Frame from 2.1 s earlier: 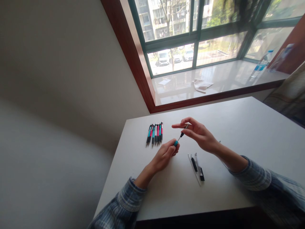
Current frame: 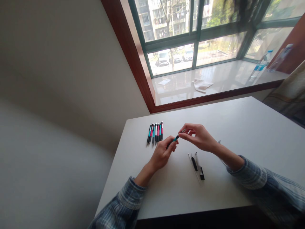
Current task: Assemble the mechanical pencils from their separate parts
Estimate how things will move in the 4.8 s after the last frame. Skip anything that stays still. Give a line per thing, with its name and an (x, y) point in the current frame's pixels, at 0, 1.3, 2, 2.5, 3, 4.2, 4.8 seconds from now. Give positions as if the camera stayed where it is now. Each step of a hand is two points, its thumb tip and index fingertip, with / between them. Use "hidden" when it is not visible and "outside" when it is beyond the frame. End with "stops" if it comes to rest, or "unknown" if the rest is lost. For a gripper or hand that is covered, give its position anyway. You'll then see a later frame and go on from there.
black pencil grip with metal tip: (178, 137) (180, 137) (179, 135) (181, 136) (182, 137) (181, 153) (182, 146)
left hand: (177, 143)/(178, 146) (177, 143)/(177, 149) (177, 143)/(177, 146) (179, 143)/(179, 144) (184, 147)/(184, 151) (172, 141)/(175, 131) (152, 129)/(149, 118)
right hand: (179, 135)/(180, 136) (178, 136)/(181, 137) (178, 137)/(181, 135) (177, 137)/(181, 138) (179, 141)/(179, 142) (176, 147)/(180, 141) (178, 142)/(178, 143)

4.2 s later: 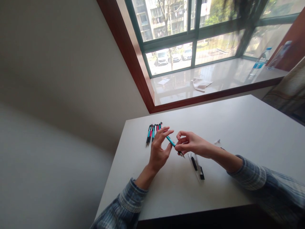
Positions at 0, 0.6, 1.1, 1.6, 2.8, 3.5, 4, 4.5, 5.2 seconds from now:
turquoise mechanical pencil: (173, 143) (175, 136) (166, 132) (164, 131) (166, 129) stops
black pencil grip with metal tip: (180, 153) (182, 146) (167, 140) (163, 140) (166, 137) hidden hidden hidden hidden
white pencil barrel with black clip: (199, 167) (199, 167) (199, 167) (199, 167) (199, 167) (204, 143) (189, 133) (177, 136) (175, 140)
black pencil grip: (194, 163) (194, 163) (194, 163) (194, 163) (194, 163) (194, 163) (194, 163) (194, 163) (202, 157)
left hand: (172, 142)/(174, 131) (151, 130)/(148, 119) (149, 129)/(148, 124) (153, 130)/(152, 125) (159, 134)/(161, 127) (186, 135)/(188, 132) (193, 131)/(190, 130) (179, 132)/(181, 131) (188, 140)/(188, 141)
right hand: (174, 148)/(179, 141) (177, 143)/(177, 144) (166, 138)/(165, 138) (165, 138)/(163, 137) (201, 167)/(205, 166) (205, 151)/(210, 158) (192, 141)/(197, 146) (204, 166)/(205, 166) (203, 157)/(202, 151)

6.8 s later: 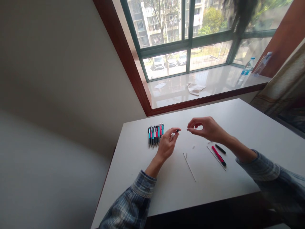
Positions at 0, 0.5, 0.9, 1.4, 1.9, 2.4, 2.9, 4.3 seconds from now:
black pencil grip: (176, 131) (181, 130) (182, 129) (182, 130) (183, 129) (183, 130) (184, 130) (184, 133)
small translucent tip insert: (193, 147) (193, 147) (193, 147) (193, 147) (193, 147) (193, 147) (193, 147) (190, 129)

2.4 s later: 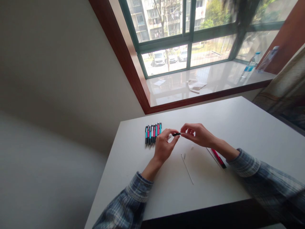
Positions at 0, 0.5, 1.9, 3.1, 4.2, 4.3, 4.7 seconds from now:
white pencil barrel with black clip: (170, 137) (170, 137) (169, 137) (175, 138) (168, 131) stops
small silver cone tip: (181, 134) (182, 133) (180, 134) hidden (170, 126) (171, 127) hidden
small translucent tip insert: (192, 148) (192, 148) (187, 130) (180, 133) hidden hidden hidden
small metal spring: (184, 156) (184, 156) (184, 156) (184, 156) (183, 146) hidden hidden
left hand: (180, 136)/(180, 134) (181, 136)/(179, 135) (180, 138)/(178, 138) (184, 139)/(183, 138) (174, 130)/(173, 130) stops
right hand: (182, 134)/(183, 135) (182, 133)/(184, 136) (187, 131)/(187, 130) (181, 136)/(182, 135) (187, 147)/(184, 149) (190, 147)/(185, 150) (189, 165)/(189, 167)

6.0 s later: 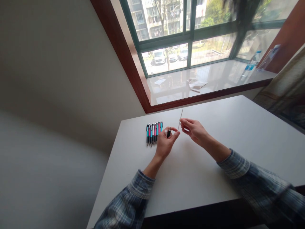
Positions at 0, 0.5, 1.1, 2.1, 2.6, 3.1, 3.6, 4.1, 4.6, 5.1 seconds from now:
white pencil barrel with black clip: (168, 132) hidden hidden hidden (154, 129) (156, 128) (155, 128) (157, 128) (160, 130) (174, 133)
black pencil grip: (169, 134) (171, 134) (171, 134) (169, 133) (156, 126) (157, 126) (158, 125) (160, 127) (163, 129) (175, 132)
thin white lead tube: (180, 120) (181, 121) (181, 129) (178, 131) (173, 127) (174, 131) (174, 131) (175, 131) (176, 129) (183, 120)
left hand: (180, 131)/(177, 132) (183, 132)/(180, 133) (182, 133)/(179, 133) (178, 131)/(176, 133) (164, 123)/(163, 124) (166, 123)/(166, 124) (166, 123)/(165, 124) (169, 125)/(168, 126) (172, 127)/(173, 126) (176, 135)/(181, 134)
right hand: (181, 120)/(180, 123) (180, 121)/(181, 127) (181, 127)/(182, 127) (178, 125)/(179, 128) (173, 128)/(171, 125) (175, 131)/(172, 130) (174, 132)/(171, 131) (174, 131)/(172, 131) (175, 130)/(174, 129) (182, 122)/(182, 121)

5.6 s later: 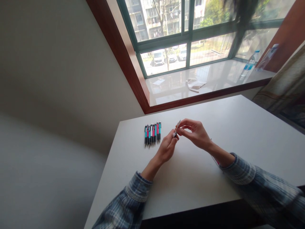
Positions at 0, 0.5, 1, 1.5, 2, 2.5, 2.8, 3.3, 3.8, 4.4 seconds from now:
black pencil grip: (176, 135) (175, 135) (175, 133) (184, 120) (180, 124) (177, 130) stops
small silver cone tip: hidden hidden hidden (187, 115) (182, 119) (178, 125) (178, 126) (180, 126) hidden hidden
right hand: (177, 131)/(177, 129) (175, 134)/(173, 129) (176, 133)/(174, 131) (187, 117)/(186, 113) (183, 121)/(182, 117) (179, 128)/(178, 124) (178, 130)/(176, 126) (177, 131)/(179, 130) stops

